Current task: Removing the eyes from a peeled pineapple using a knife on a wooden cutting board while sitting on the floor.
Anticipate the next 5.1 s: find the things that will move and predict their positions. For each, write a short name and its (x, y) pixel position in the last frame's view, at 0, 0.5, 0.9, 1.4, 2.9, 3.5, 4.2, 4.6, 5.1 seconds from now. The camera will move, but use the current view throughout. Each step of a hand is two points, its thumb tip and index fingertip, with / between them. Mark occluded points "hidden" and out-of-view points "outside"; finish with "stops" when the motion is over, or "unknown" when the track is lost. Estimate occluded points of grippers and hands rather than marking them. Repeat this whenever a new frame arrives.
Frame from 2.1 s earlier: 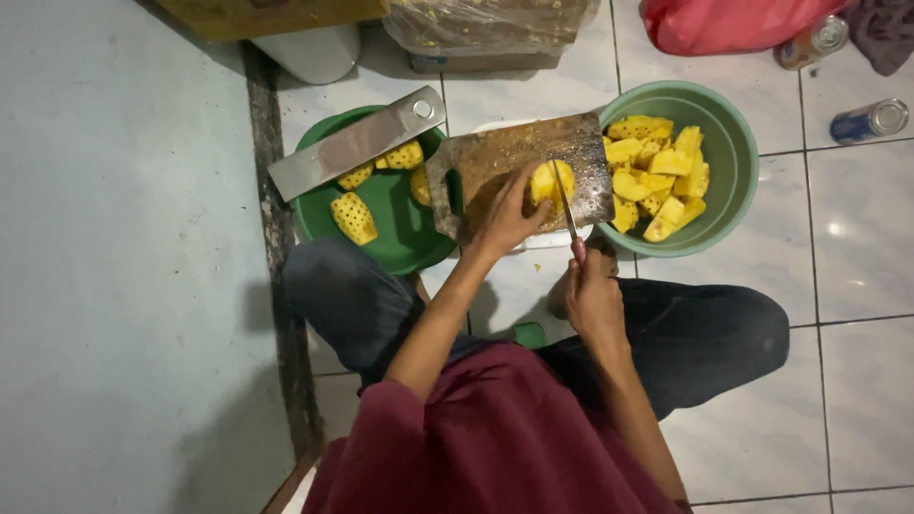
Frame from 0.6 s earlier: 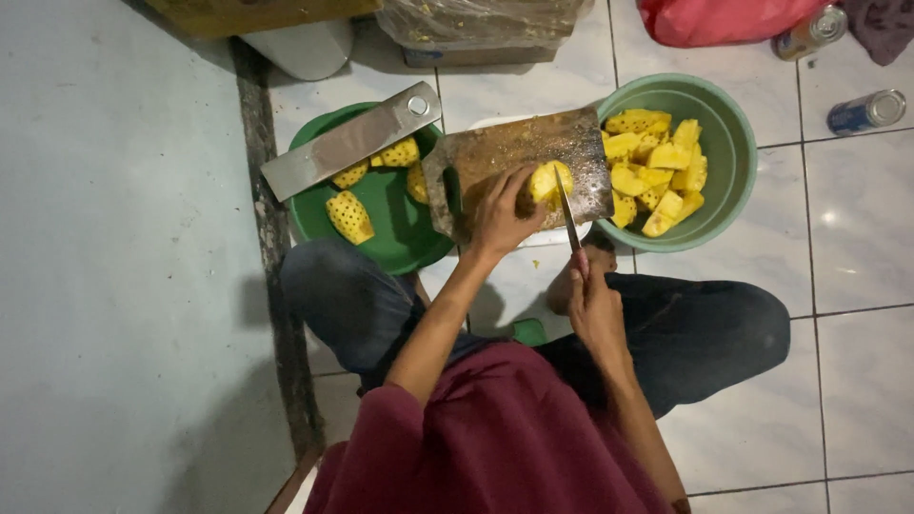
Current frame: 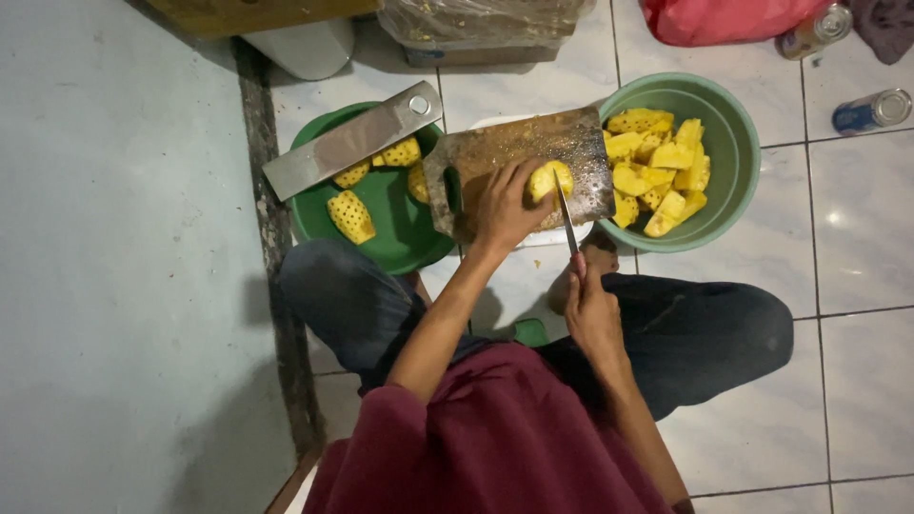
knife with red handle: (568, 230) (567, 226) (568, 226) (564, 220) (570, 210) (559, 201) stops
right hand: (570, 274)/(574, 269) (565, 273)/(572, 258) (572, 280)/(581, 265) (564, 278)/(573, 249) (575, 245)/(584, 242) (556, 254)/(570, 235) (565, 260)/(570, 242) (564, 256)/(570, 240) (555, 257)/(562, 238)

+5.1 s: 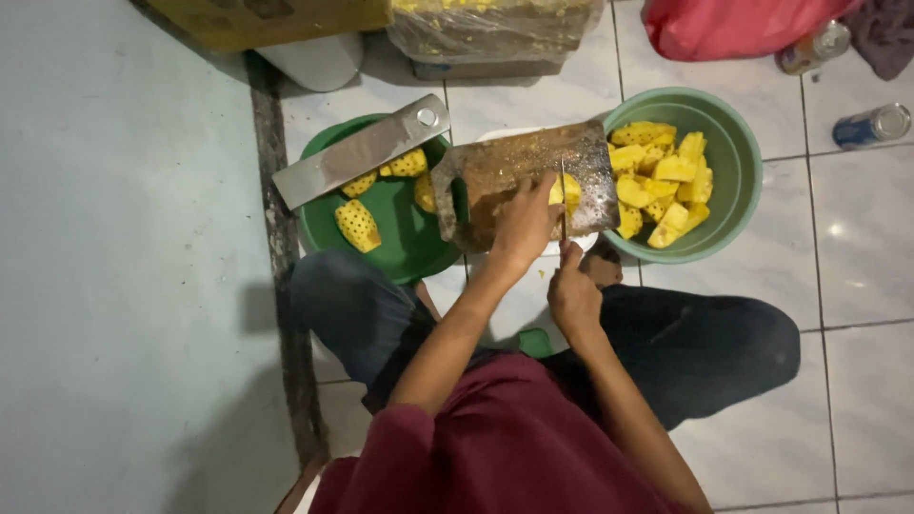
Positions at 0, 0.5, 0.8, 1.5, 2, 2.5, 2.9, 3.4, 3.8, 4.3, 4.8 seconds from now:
knife with red handle: (564, 218) (569, 221) (569, 225) (567, 224) (571, 226) (573, 220) (577, 227) (579, 222) (583, 224) stops
left hand: (560, 208)/(554, 180) (563, 212)/(557, 181) (562, 212)/(555, 180) (557, 213)/(552, 185) (564, 211)/(557, 182) (557, 203)/(555, 177) (562, 219)/(560, 178) (565, 224)/(567, 183) (574, 224)/(573, 190) (563, 235)/(550, 183) (562, 239)/(553, 180)
right hand: (564, 272)/(571, 253) (565, 265)/(576, 256) (568, 271)/(577, 251) (552, 273)/(579, 253) (559, 273)/(580, 255) (562, 274)/(578, 251) (570, 259)/(582, 243) (580, 261)/(588, 238) (587, 263)/(597, 241) (582, 262)/(590, 236) (591, 262)/(597, 233)

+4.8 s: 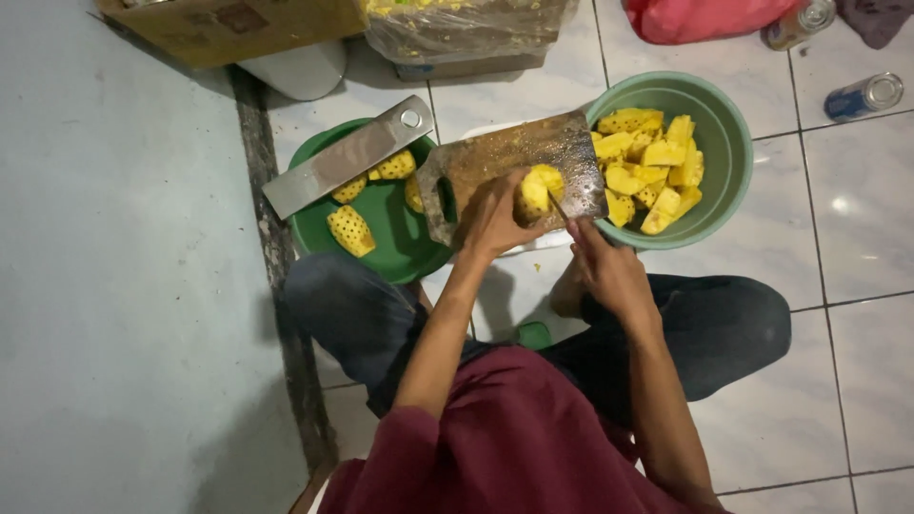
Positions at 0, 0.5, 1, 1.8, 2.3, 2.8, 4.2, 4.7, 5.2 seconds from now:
knife with red handle: (563, 216) (571, 220) (573, 208) (582, 228) (547, 234) (534, 219) (529, 228) (526, 227) (516, 196)
peeled pineapple piece: (540, 191) (540, 195) (541, 186) (508, 181) (497, 169) (501, 176) stops
left hand: (544, 228)/(531, 170) (541, 230)/(532, 170) (548, 218)/(526, 152) (513, 201)/(485, 148) (498, 175)/(477, 144) (500, 182)/(481, 150) (503, 179)/(479, 153) stops
right hand: (571, 248)/(577, 220) (578, 252)/(578, 221) (577, 242)/(580, 215) (595, 268)/(594, 236) (561, 271)/(561, 246) (546, 256)/(548, 233) (539, 267)/(543, 258) (537, 267)/(541, 257) (519, 225)/(525, 230)

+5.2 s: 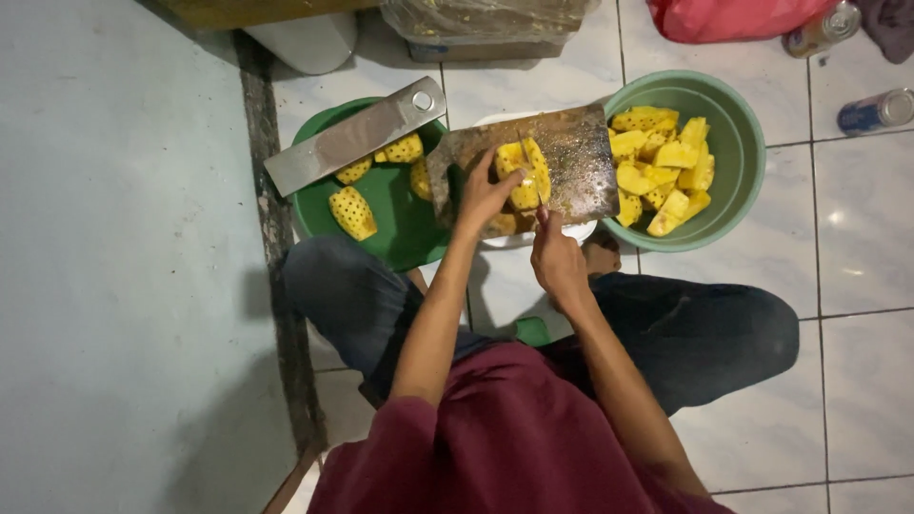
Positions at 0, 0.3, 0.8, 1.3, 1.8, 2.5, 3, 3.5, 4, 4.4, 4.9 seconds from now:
knife with red handle: (537, 190) (557, 203) (595, 180) (576, 207) (579, 212) (574, 192) (566, 197) (561, 203) (571, 196) stops
peeled pineapple piece: (523, 173) (534, 181) (545, 180) (553, 176) (553, 176) (553, 178) (551, 175) (550, 172) (558, 163) stops
left hand: (525, 174)/(498, 148) (535, 197)/(520, 152) (555, 215)/(531, 141) (559, 213)/(540, 139) (555, 217)/(543, 138) (556, 219)/(543, 140) (551, 212)/(537, 138) (549, 211)/(535, 138) (559, 203)/(546, 129) stops
right hand: (539, 221)/(544, 225) (559, 227)/(557, 227) (594, 218)/(587, 216) (585, 243)/(588, 226) (585, 242)/(588, 232) (576, 216)/(582, 220) (571, 231)/(575, 228) (567, 244)/(572, 241) (570, 221)/(579, 216) (570, 222)/(578, 220) (576, 227)/(586, 220)

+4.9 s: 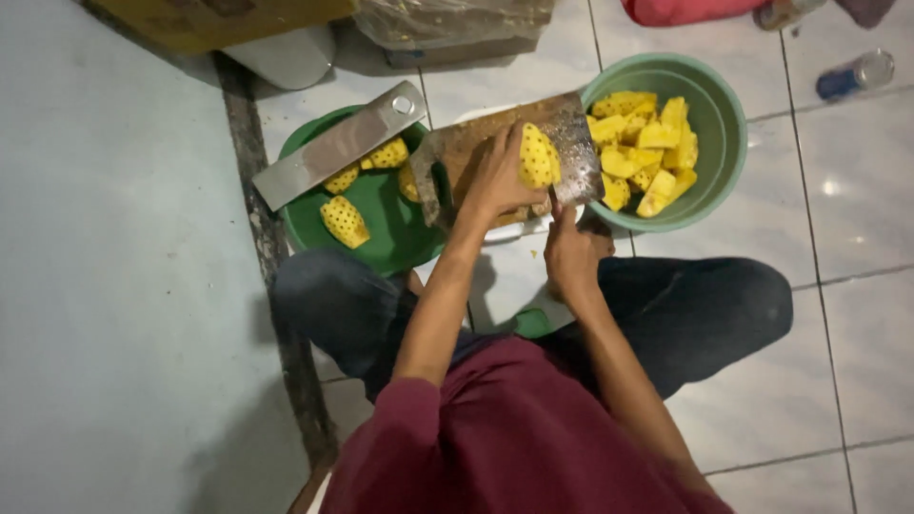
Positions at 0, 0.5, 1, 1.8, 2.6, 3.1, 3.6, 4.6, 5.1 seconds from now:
knife with red handle: (551, 191) (554, 189) (560, 184) (555, 202) (547, 212) (547, 204) (549, 205) (533, 198) (539, 205)
peeled pineapple piece: (537, 157) (540, 157) (547, 154) (513, 167) (507, 172) (507, 173) (508, 173) (512, 175) (516, 175)
left hand: (542, 198)/(521, 126) (545, 197)/(525, 123) (550, 196)/(527, 121) (520, 208)/(481, 135) (515, 214)/(481, 140) (514, 212)/(478, 140) (518, 215)/(483, 143) (520, 215)/(486, 148) (521, 217)/(490, 148)
right hand: (554, 220)/(564, 213) (555, 221)/(566, 209) (562, 215)/(567, 204) (564, 231)/(564, 232) (559, 239)/(557, 239) (560, 237)/(559, 239) (560, 235)/(562, 244) (539, 218)/(546, 225) (547, 231)/(551, 239)

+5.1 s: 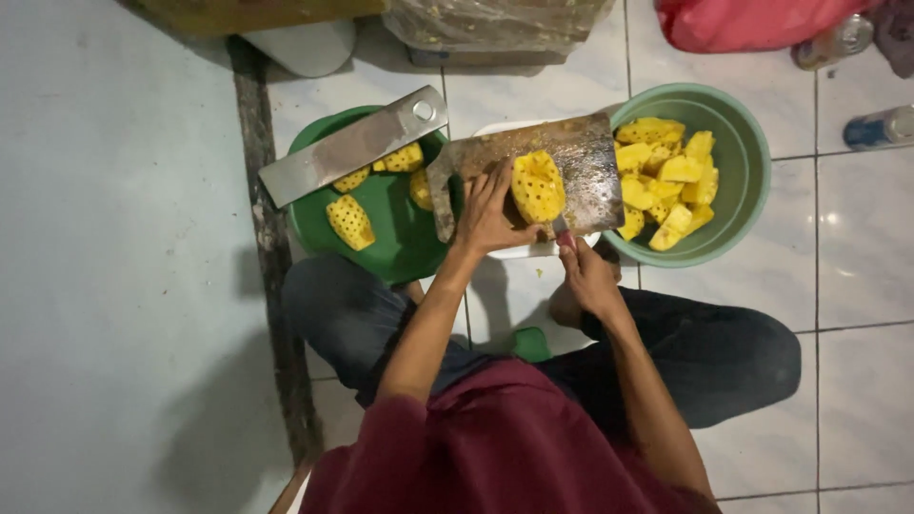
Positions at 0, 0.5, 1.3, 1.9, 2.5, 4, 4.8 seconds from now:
knife with red handle: (557, 220) (559, 219) (561, 216) (561, 218) (574, 229) (604, 238) (547, 210)
peeled pineapple piece: (537, 187) (535, 184) (539, 183) (537, 177) (551, 183) (520, 173) (527, 176)
left hand: (538, 230)/(513, 157) (535, 225)/(511, 155) (543, 223)/(515, 151) (542, 217)/(512, 147) (549, 229)/(526, 153) (539, 209)/(495, 137) (533, 216)/(504, 144)
right hand: (564, 248)/(566, 255) (565, 243)/(563, 252) (564, 234)/(564, 252) (565, 244)/(564, 254) (583, 242)/(578, 268) (608, 285)/(610, 258) (560, 249)/(565, 226)

